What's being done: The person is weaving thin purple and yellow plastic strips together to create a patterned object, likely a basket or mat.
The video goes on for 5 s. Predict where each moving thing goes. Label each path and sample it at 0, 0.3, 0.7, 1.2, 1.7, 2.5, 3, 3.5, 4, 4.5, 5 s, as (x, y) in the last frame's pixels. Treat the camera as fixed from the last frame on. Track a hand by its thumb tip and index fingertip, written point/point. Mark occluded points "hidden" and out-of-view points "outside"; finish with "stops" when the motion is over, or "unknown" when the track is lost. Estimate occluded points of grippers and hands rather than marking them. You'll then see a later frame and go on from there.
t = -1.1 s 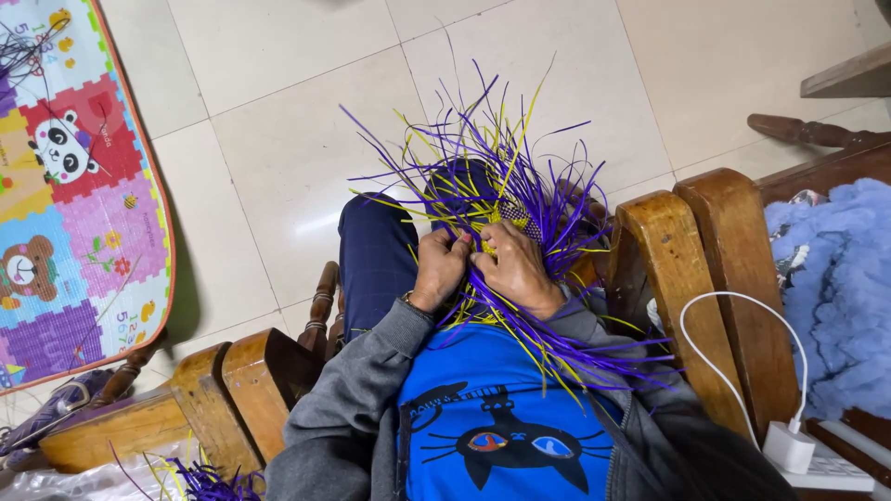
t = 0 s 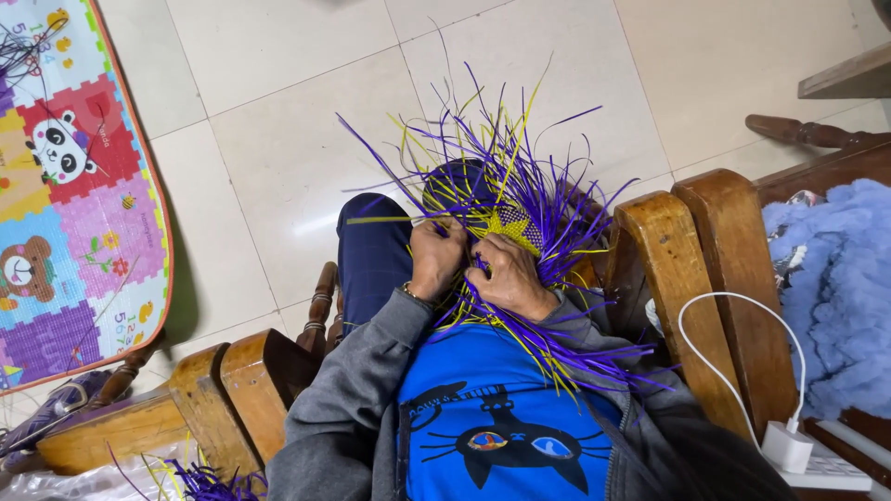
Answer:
left hand: (455, 224)/(459, 232) (463, 233)/(459, 233) (458, 222)/(456, 229) (458, 250)/(462, 255) (463, 244)/(465, 256) (459, 250)/(463, 257) (462, 252)/(468, 249) (460, 251)/(463, 257) (466, 245)/(467, 252) (462, 248)/(468, 245) (471, 245)/(474, 245)
right hand: (475, 267)/(474, 253) (476, 267)/(476, 255) (475, 267)/(472, 253) (476, 251)/(466, 236) (485, 245)/(475, 236) (473, 248)/(466, 239) (466, 256)/(464, 258) (469, 240)/(467, 240) (476, 243)/(471, 247) (470, 245)/(463, 237) (475, 236)/(470, 237)

